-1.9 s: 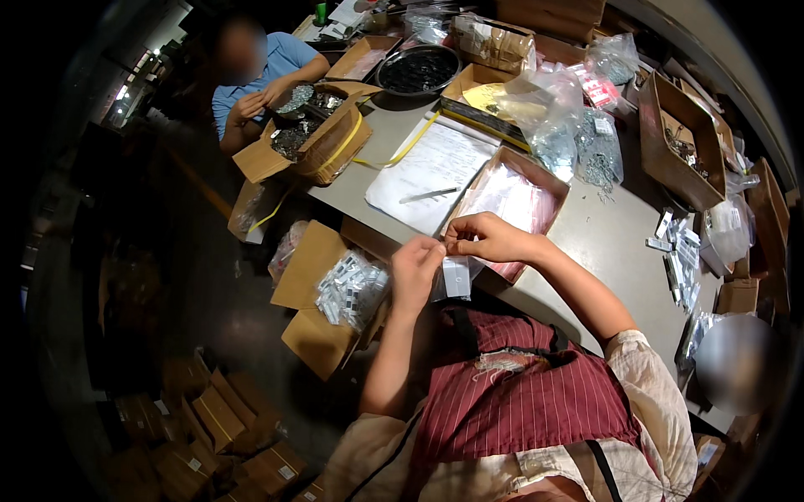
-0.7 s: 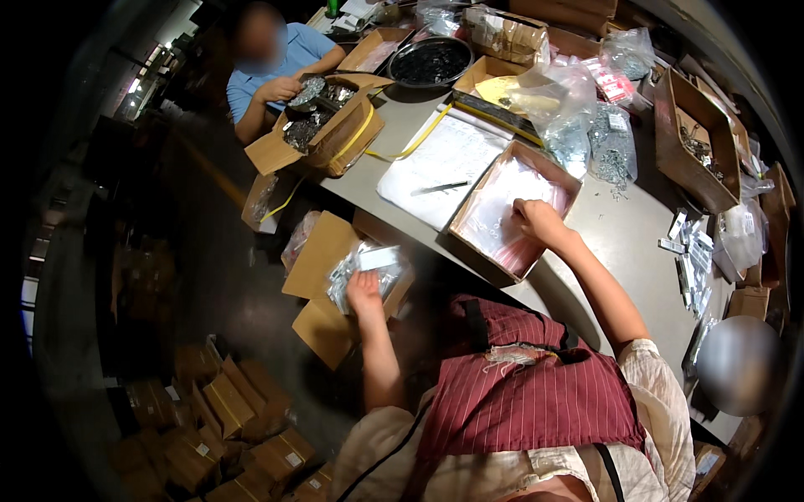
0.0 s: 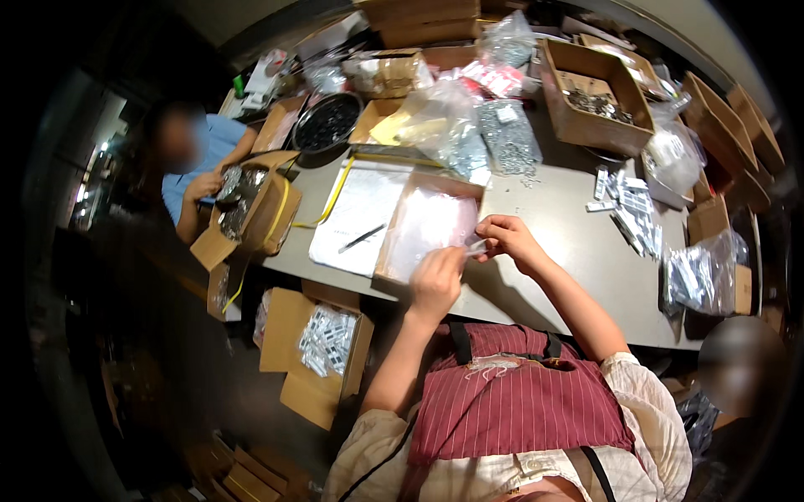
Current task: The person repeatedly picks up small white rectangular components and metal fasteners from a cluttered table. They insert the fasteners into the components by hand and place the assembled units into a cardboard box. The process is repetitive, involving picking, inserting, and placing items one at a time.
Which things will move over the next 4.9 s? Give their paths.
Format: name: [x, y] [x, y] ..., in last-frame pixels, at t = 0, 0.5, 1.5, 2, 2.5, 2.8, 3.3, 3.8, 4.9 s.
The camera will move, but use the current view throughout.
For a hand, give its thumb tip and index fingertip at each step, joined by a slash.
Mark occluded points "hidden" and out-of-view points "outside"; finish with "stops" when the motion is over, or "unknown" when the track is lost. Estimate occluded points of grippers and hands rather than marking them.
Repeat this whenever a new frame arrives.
small clear zip bag: [472, 248] [448, 241] [526, 265] [527, 256] [519, 261] [516, 265] [511, 271] [514, 271] [537, 257]
pinch of small metal screws: hidden hidden hidden hidden [530, 190] [551, 229] [553, 233] [552, 228] [573, 233]
left hand: [458, 264]/[460, 252] [455, 247]/[448, 253] [535, 253]/[521, 250] [522, 255]/[524, 238] [525, 260]/[522, 256] [521, 267]/[518, 259] [516, 273]/[513, 265] [518, 272]/[518, 266] [540, 261]/[542, 252]
right hand: [480, 227]/[477, 234] [488, 260]/[479, 228] [554, 271]/[549, 256] [549, 279]/[529, 259] [530, 202]/[532, 197] [560, 233]/[556, 223] [558, 242]/[550, 229] [559, 240]/[555, 227] [575, 240]/[570, 226]

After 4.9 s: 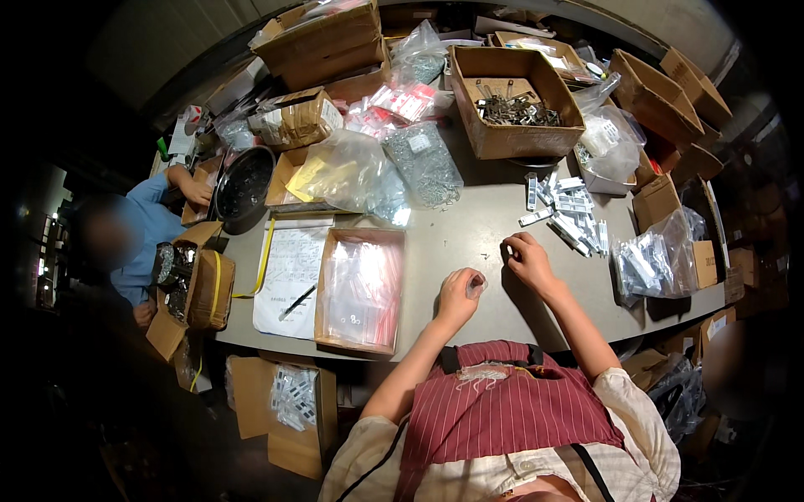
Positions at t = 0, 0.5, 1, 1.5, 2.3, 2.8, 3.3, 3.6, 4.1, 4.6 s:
small clear zip bag: [475, 285] [476, 287] [474, 286] [472, 286] [470, 289] [446, 288] [458, 277] [456, 286] stops
white rectangular component: [535, 217] [535, 217] [535, 217] [535, 217] [535, 217] [535, 217] [528, 217] [506, 251] [497, 267] [493, 278]
white rectangular component: [531, 191] [531, 191] [531, 191] [531, 191] [531, 191] [531, 191] [531, 191] [531, 191] [497, 213] [494, 268]
pinch of small metal screws: [509, 250] [497, 246] [484, 249] [501, 260] [480, 273] hidden hidden hidden hidden hidden
left hand: [479, 288]/[478, 279] [478, 290]/[479, 281] [479, 287]/[478, 279] [477, 288]/[477, 280] [475, 290]/[474, 280] [443, 274]/[460, 264] [474, 284]/[470, 276] [468, 288]/[467, 281] stops
right hand: [512, 256]/[505, 243] [504, 252]/[499, 247] [493, 255]/[485, 245] [499, 273]/[506, 263] [483, 273]/[483, 275] [485, 269]/[489, 269] [517, 232]/[521, 212] [496, 273]/[502, 246] [510, 220]/[503, 210] [509, 286]/[499, 266]

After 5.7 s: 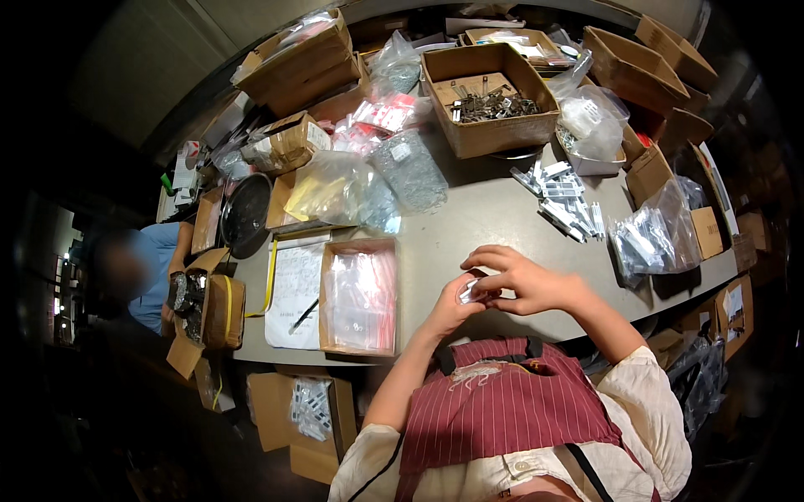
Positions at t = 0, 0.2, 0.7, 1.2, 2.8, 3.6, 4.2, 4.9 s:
small clear zip bag: [469, 294] [472, 280] [482, 284] [472, 290] [384, 326] [294, 419] hidden hidden
small clear zip bag: hidden hidden hidden hidden hidden [375, 298] [403, 291] [488, 318]
white rectangular component: [469, 290] [472, 274] hidden hidden hidden hidden hidden hidden
left hand: [489, 301]/[489, 288] [486, 294]/[488, 280] [467, 272]/[469, 267] [461, 275]/[458, 275] [359, 321]/[359, 316] [271, 415]/[273, 414] [404, 314]/[393, 304] [475, 289]/[476, 289]
right hand: [490, 300]/[483, 289] [492, 282]/[490, 277] [491, 277]/[492, 268] [474, 287]/[476, 276] [421, 323]/[415, 310] [381, 291]/[375, 287] [408, 287]/[403, 274] [499, 314]/[496, 314]

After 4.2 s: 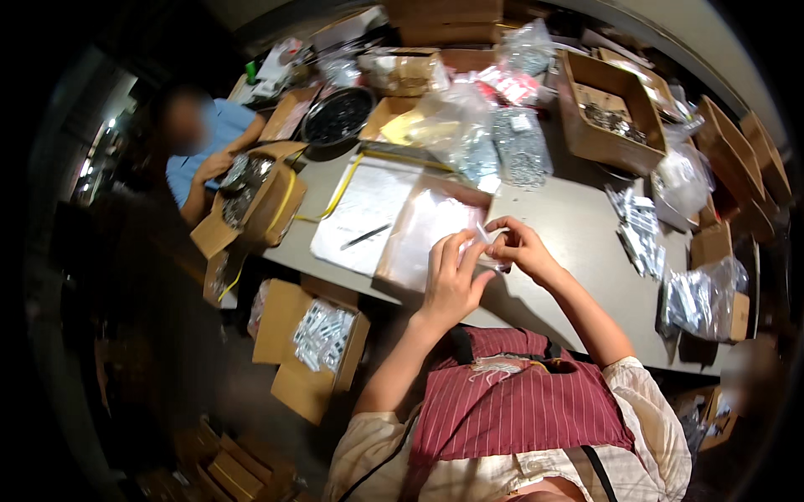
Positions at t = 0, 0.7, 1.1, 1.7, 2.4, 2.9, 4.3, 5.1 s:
small clear zip bag: [487, 247] [551, 305] [566, 275] [550, 269] [542, 267] [543, 260] [553, 272] [557, 237]
white rectangular component: hidden hidden hidden [603, 257] [572, 273] [574, 274] [608, 253] [576, 229]
white rectangular component: hidden hidden hidden hidden [566, 270] [567, 265] [589, 238] [569, 228]
left hand: [484, 268]/[479, 254] [550, 273]/[549, 274] [571, 279]/[562, 271] [549, 273]/[553, 263] [558, 272]/[553, 263] [556, 263]/[553, 258] [563, 283]/[563, 273] [566, 249]/[565, 243]
right hand: [491, 247]/[488, 233] [561, 306]/[557, 305] [591, 296]/[590, 273] [600, 264]/[604, 248] [572, 269]/[563, 266] [576, 273]/[572, 269] [608, 248]/[604, 243] [573, 237]/[576, 219]

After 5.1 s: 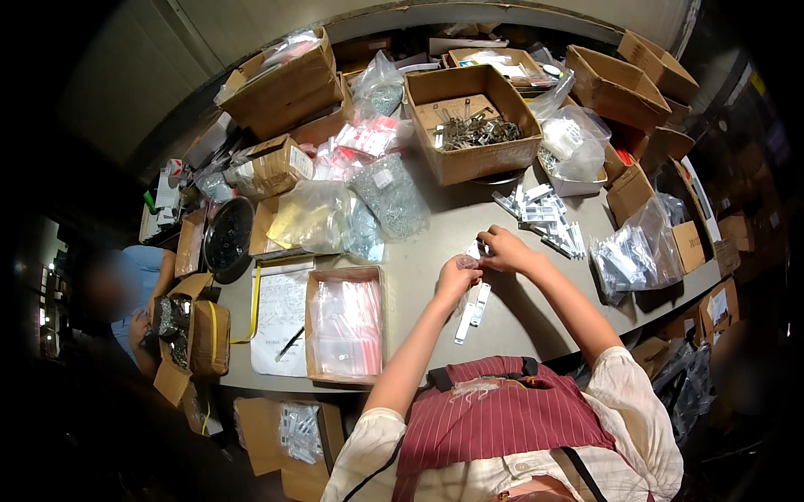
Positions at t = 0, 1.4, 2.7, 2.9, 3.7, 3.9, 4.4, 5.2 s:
small clear zip bag: [466, 265] [374, 327] [431, 318] [431, 317] [427, 336] [426, 339] [439, 332] [438, 339]
white rectangular component: [482, 248] [379, 327] [434, 316] [434, 313] [429, 335] [428, 338] [441, 330] hidden
pinch of small metal screws: hidden [419, 237] [437, 287] [433, 289] [430, 299] [431, 306] hidden hidden
left hand: [479, 272]/[477, 266] [395, 316]/[386, 315] [448, 317]/[440, 309] [449, 314]/[441, 304] [445, 337]/[438, 322] [442, 339]/[434, 323] [448, 333]/[444, 313] [430, 324]/[428, 322]
right hand: [481, 258]/[478, 239] [428, 247]/[417, 240] [445, 288]/[439, 285] [441, 288]/[435, 284] [437, 308]/[436, 300] [435, 310]/[434, 307] [461, 329]/[450, 321] [444, 325]/[440, 317]

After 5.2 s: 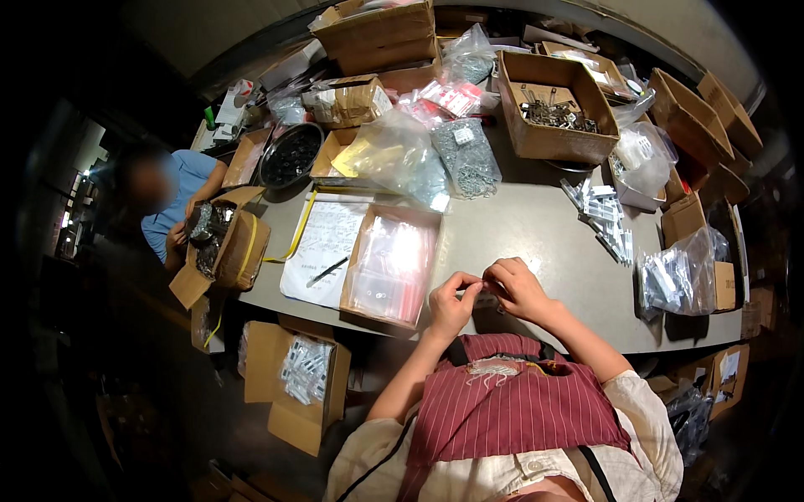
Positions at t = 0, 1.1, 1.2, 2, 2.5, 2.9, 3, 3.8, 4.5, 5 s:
small clear zip bag: [485, 296] [294, 371] hidden hidden hidden hidden hidden hidden hidden hidden
small clear zip bag: hidden [399, 272] [403, 266] [494, 322] [489, 307] [497, 313] [491, 316] [502, 300] [512, 297] [514, 298]
white rectangular component: [507, 296] [507, 296] [507, 296] [507, 296] [507, 296] [507, 296] [507, 296] [524, 290] stops
left hand: [477, 283]/[475, 281] [324, 331]/[326, 323] [354, 314]/[353, 304] [484, 289]/[489, 282] [505, 310]/[490, 308] [493, 321]/[491, 308] [488, 318]/[484, 305] [517, 297]/[521, 295] [519, 298]/[522, 286] [518, 291]/[522, 282]
right hand: [490, 288]/[489, 278] [407, 271]/[409, 266] [410, 265]/[411, 264] [506, 323]/[502, 326] [527, 324]/[524, 306] [519, 344]/[500, 320] [515, 334]/[497, 310] [535, 279]/[532, 271] [536, 298]/[535, 282] [540, 306]/[537, 286]

